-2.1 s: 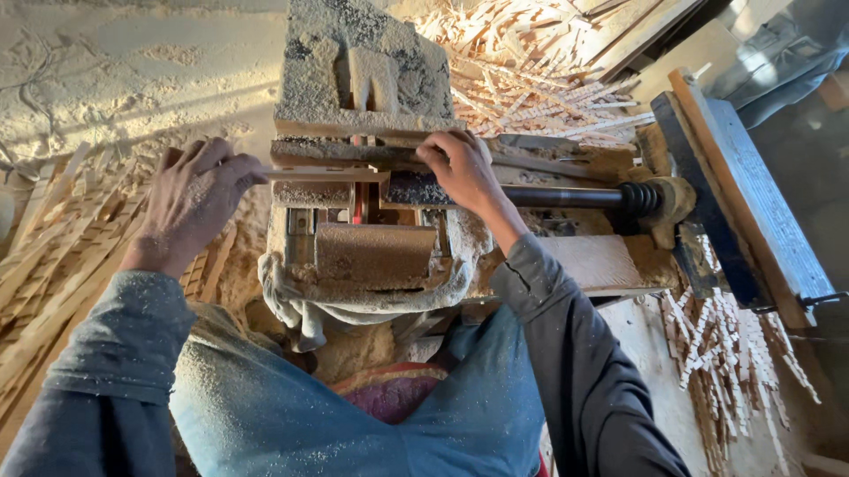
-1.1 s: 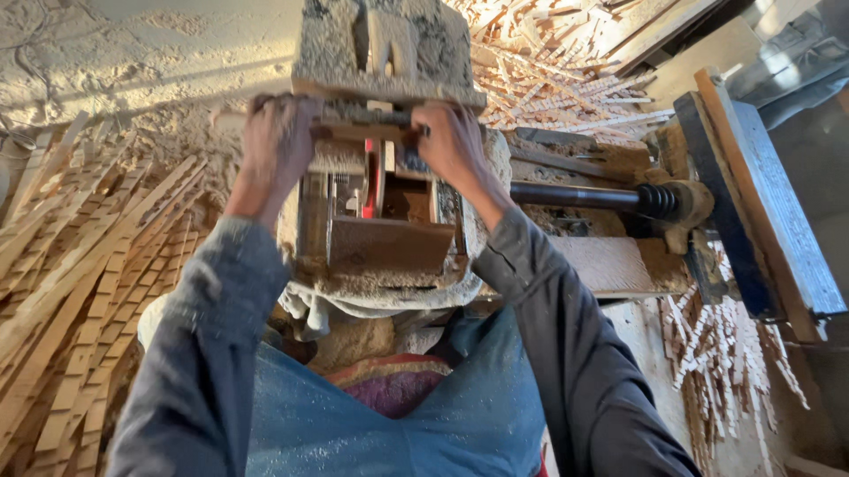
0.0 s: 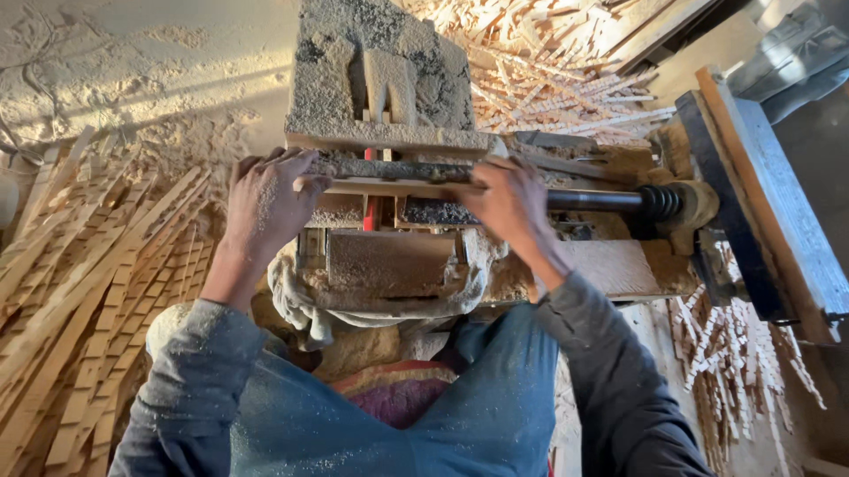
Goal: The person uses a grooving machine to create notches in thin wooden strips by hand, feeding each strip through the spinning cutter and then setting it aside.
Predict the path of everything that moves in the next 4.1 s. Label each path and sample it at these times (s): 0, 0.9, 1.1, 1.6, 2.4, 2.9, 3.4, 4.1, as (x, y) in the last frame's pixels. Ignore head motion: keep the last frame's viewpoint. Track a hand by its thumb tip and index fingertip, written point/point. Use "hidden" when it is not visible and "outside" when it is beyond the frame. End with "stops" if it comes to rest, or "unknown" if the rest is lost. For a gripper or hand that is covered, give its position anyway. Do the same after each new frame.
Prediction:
short notched wooden strip: (391, 189) (439, 182) (437, 165) (462, 182) (341, 183) (336, 182) (362, 154) (399, 179)
sawdust-covered sliding carriage of the grooving machine: (385, 119) (383, 111) (385, 97) (387, 113) (386, 116) (381, 116) (385, 93) (386, 107)
left hand: (318, 182)/(313, 161) (349, 155)/(324, 137) (363, 136)/(326, 121) (323, 144)/(314, 142) (278, 176)/(268, 150) (313, 180)/(299, 141) (321, 157)/(319, 144) (325, 165)/(322, 150)
right hand: (445, 184)/(479, 195) (494, 175)/(544, 187) (487, 164)/(541, 164) (521, 202)/(526, 223) (406, 195)/(411, 181) (419, 189)/(424, 190) (433, 154)/(441, 155) (470, 172)/(489, 183)

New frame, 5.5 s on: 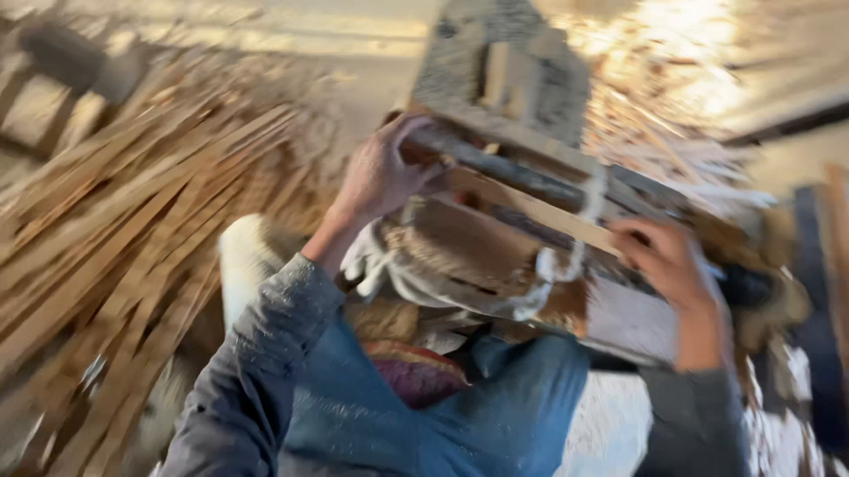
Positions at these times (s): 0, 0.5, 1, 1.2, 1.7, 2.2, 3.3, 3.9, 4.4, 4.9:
long notched wooden strip: hidden hidden hidden hidden hidden (174, 325) (338, 155) (335, 122) (346, 113) (348, 106)
sawdust-covered sliding carriage of the grooving machine: (504, 117) (504, 117) (504, 117) (504, 117) (504, 117) (504, 117) (504, 117) (504, 117) (509, 104) (507, 96)
left hand: (445, 168)/(437, 121) (169, 300)/(156, 298) (118, 319)/(100, 318) (125, 311)/(101, 308) (132, 347)/(114, 338) (131, 390)/(145, 398) (406, 241)/(401, 188) (362, 145)/(384, 137) (430, 153)/(436, 128) (426, 140)/(437, 124)

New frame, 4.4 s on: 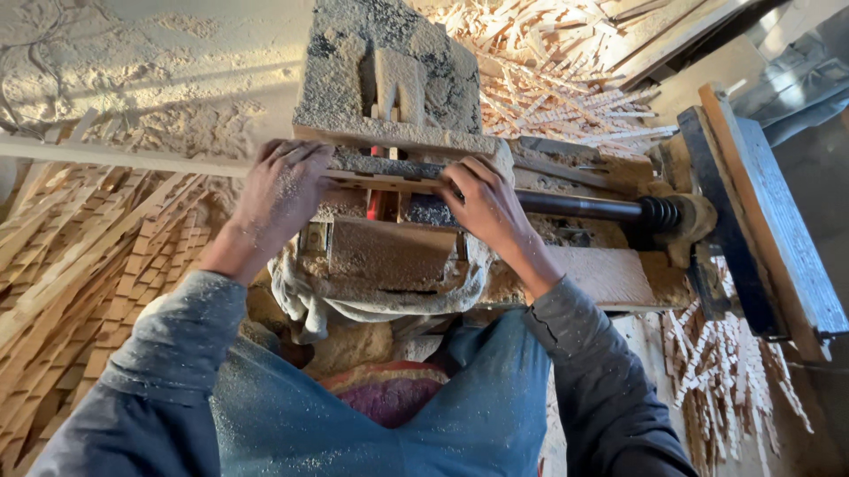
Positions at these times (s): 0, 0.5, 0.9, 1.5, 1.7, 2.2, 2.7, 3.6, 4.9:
long notched wooden strip: (225, 168) (226, 160) (244, 140) (256, 142) (266, 133) (306, 131) (361, 142) (440, 167) (487, 168)
sawdust-covered sliding carriage of the grooving machine: (394, 117) (390, 109) (392, 92) (392, 96) (390, 88) (390, 83) (392, 85) (391, 103) (394, 97)
left hand: (329, 183)/(327, 158) (320, 172)/(328, 154) (345, 158)/(342, 133) (359, 157)/(322, 130) (340, 139)/(324, 130) (347, 128)/(338, 120) (338, 133)/(344, 119) (318, 136)/(327, 137) (341, 150)/(340, 128)
right hand: (441, 180)/(445, 182) (415, 178)/(432, 167) (464, 156)/(486, 161) (488, 161)/(527, 176) (476, 169)/(499, 143) (507, 151)/(549, 138) (550, 157)/(594, 143) (612, 187)/(660, 168) (554, 177)/(597, 156)

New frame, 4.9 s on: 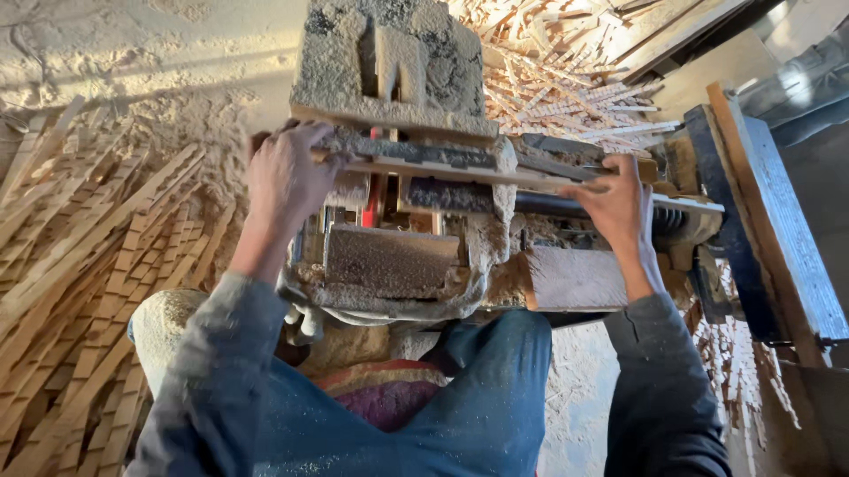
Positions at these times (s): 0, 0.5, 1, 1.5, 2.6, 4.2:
long notched wooden strip: (491, 176) (548, 145) (273, 166) (223, 175) (221, 169) (396, 214)
sawdust-covered sliding carriage of the grooving machine: (394, 98) (399, 119) (399, 119) (399, 119) (386, 110) (374, 154)
left hand: (338, 155)/(336, 131) (253, 113)/(255, 83) (224, 175)/(272, 165) (127, 164)/(159, 157) (332, 168)/(318, 146) unknown
right hand: (560, 186)/(605, 164) (597, 236)/(590, 246) (472, 262)/(454, 257) (418, 190)/(428, 186) (449, 181)/(461, 188) (508, 222)/(551, 193)

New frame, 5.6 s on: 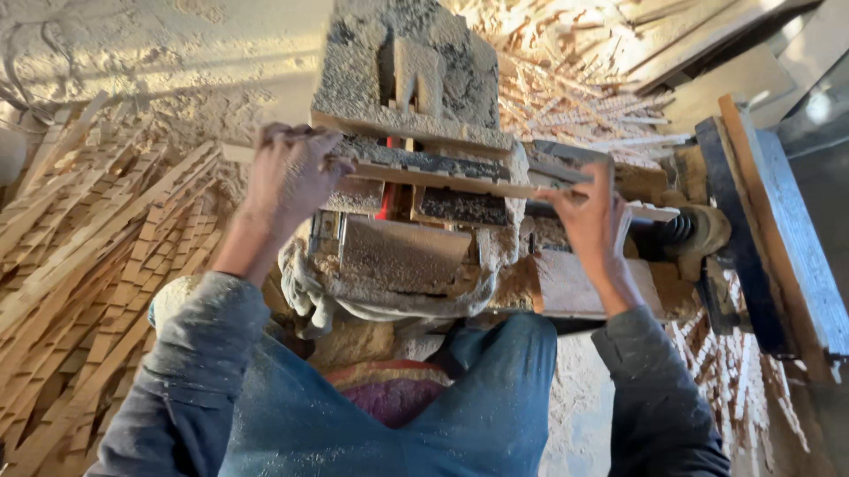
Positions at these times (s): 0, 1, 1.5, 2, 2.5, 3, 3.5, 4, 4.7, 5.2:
long notched wooden strip: (444, 182) (510, 189) (542, 199) (480, 247) (509, 297) hidden hidden hidden hidden hidden
long notched wooden strip: hidden hidden hidden outside outside outside (24, 438) outside (224, 187) (222, 155)
left hand: (345, 163)/(339, 140) (352, 158)/(343, 141) (356, 154)/(360, 147) (305, 311)/(323, 310) (324, 445)/(331, 399) (36, 422)/(27, 437) outside outside/(15, 404) (216, 169)/(188, 145) (275, 153)/(267, 163)
right hand: (534, 188)/(578, 167) (591, 213)/(618, 214) (615, 223)/(634, 216) (638, 307)/(605, 309) (484, 311)/(486, 317) (583, 238)/(580, 216) (558, 289)/(568, 280) (472, 318)/(472, 308) (442, 256)/(440, 247) (428, 188)/(441, 187)

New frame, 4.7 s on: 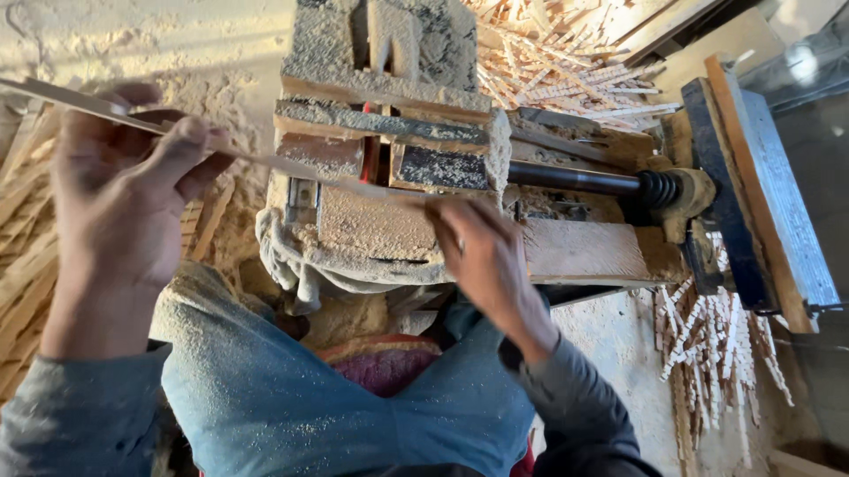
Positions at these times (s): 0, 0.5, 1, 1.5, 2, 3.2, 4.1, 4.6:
long notched wooden strip: (199, 142) (199, 121) (205, 113) (204, 117) (228, 88) (253, 95) (307, 99) (331, 137)
sawdust-covered sliding carriage of the grooving machine: (385, 73) (385, 73) (389, 71) (385, 72) (388, 44) (385, 50) (392, 48) (386, 73)
left hand: (191, 127)/(160, 101) (254, 120)/(247, 132) (305, 128)/(315, 99) (317, 141)/(316, 113) (327, 93)/(318, 79) (319, 115)/(314, 97) (318, 115)/(316, 91) (321, 142)/(315, 107)
right hand: (428, 217)/(426, 207) (414, 154)/(427, 153) (436, 131)/(443, 133) (430, 139)/(446, 142) (471, 118)/(484, 123) (498, 137)/(548, 116) (581, 138)/(625, 123) (495, 162)/(533, 136)

